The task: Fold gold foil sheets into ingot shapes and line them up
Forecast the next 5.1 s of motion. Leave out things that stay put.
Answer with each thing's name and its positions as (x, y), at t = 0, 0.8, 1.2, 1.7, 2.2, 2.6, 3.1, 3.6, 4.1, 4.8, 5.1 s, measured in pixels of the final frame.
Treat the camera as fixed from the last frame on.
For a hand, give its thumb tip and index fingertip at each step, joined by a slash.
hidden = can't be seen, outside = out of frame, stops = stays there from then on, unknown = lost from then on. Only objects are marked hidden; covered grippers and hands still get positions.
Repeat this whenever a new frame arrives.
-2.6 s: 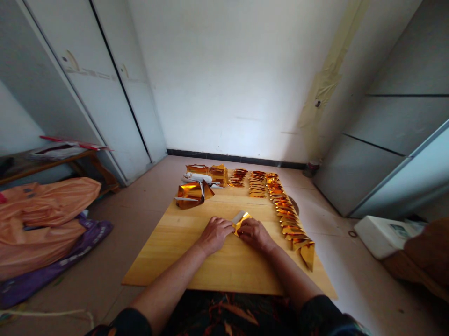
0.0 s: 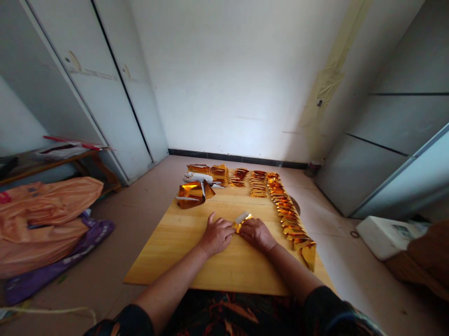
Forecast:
left hand: (230, 234)/(237, 233) (229, 231)/(235, 233) (228, 233)/(234, 233) (228, 236)/(238, 234) (233, 236)/(236, 236) (234, 235)/(236, 236) (237, 229)/(237, 232) (229, 225)/(230, 229) (230, 230)/(231, 232) (235, 233)/(232, 231) (234, 230)/(232, 232)
right hand: (240, 231)/(241, 234) (242, 227)/(239, 229) (242, 227)/(240, 228) (242, 225)/(240, 227) (245, 224)/(241, 224) (244, 229)/(242, 225) (243, 227)/(242, 226) (237, 236)/(233, 238) (239, 236)/(238, 238) (242, 233)/(245, 238) (241, 238)/(242, 235)

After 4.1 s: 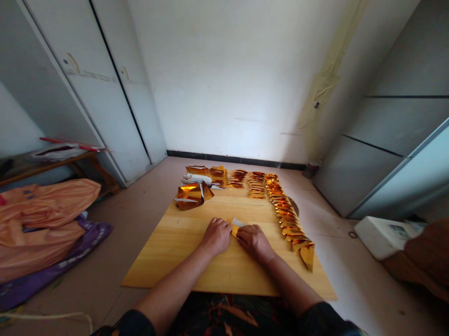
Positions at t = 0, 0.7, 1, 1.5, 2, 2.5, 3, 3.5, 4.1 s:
right hand: (238, 238)/(237, 240) (241, 235)/(244, 240) (240, 240)/(241, 236) (244, 230)/(244, 235) (243, 228)/(245, 232) (242, 229)/(244, 230) (242, 227)/(243, 228) (248, 227)/(248, 227) (253, 228)/(247, 224)

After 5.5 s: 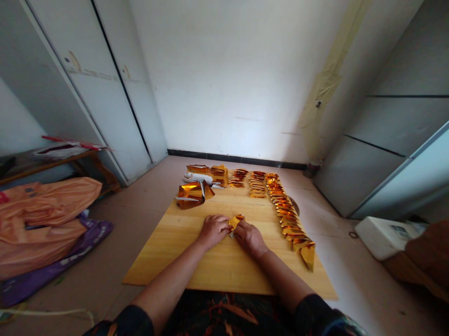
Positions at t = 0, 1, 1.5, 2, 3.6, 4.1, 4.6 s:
left hand: (229, 230)/(232, 229) (228, 232)/(233, 230) (228, 232)/(234, 231) (225, 237)/(233, 235) (226, 233)/(231, 233) (233, 215)/(238, 211) unknown

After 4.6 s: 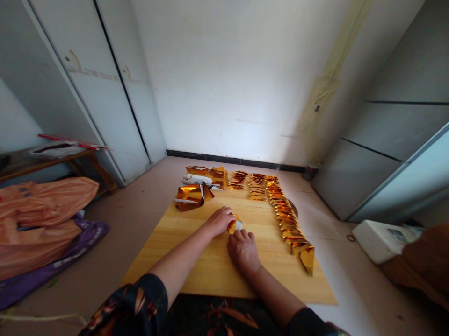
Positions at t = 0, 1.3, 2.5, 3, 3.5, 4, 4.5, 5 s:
right hand: (231, 240)/(231, 242) (246, 234)/(247, 239) (244, 231)/(242, 233) (248, 228)/(244, 230) (248, 227)/(245, 225) stops

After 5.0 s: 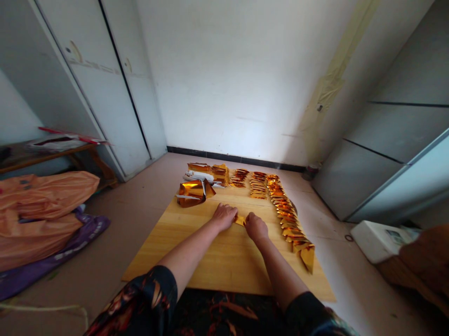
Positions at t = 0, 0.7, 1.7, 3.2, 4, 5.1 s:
left hand: (234, 216)/(236, 217) (236, 220)/(235, 220) (236, 226)/(238, 226) (228, 225)/(233, 226) (228, 224)/(234, 221) (231, 223)/(237, 220)

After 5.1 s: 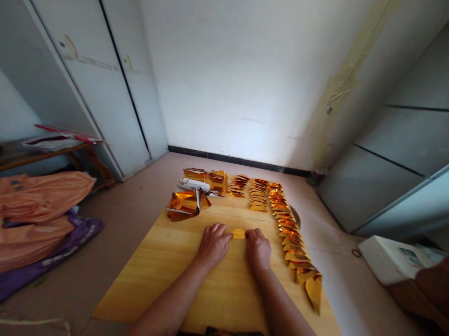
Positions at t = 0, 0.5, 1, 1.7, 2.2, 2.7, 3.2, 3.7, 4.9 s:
left hand: (227, 240)/(234, 236) (230, 239)/(235, 234) (230, 235)/(234, 234) (228, 232)/(235, 232) (231, 237)/(234, 231) (233, 230)/(235, 232) (234, 229)/(237, 226) (233, 230)/(236, 225) (235, 231)/(235, 219)

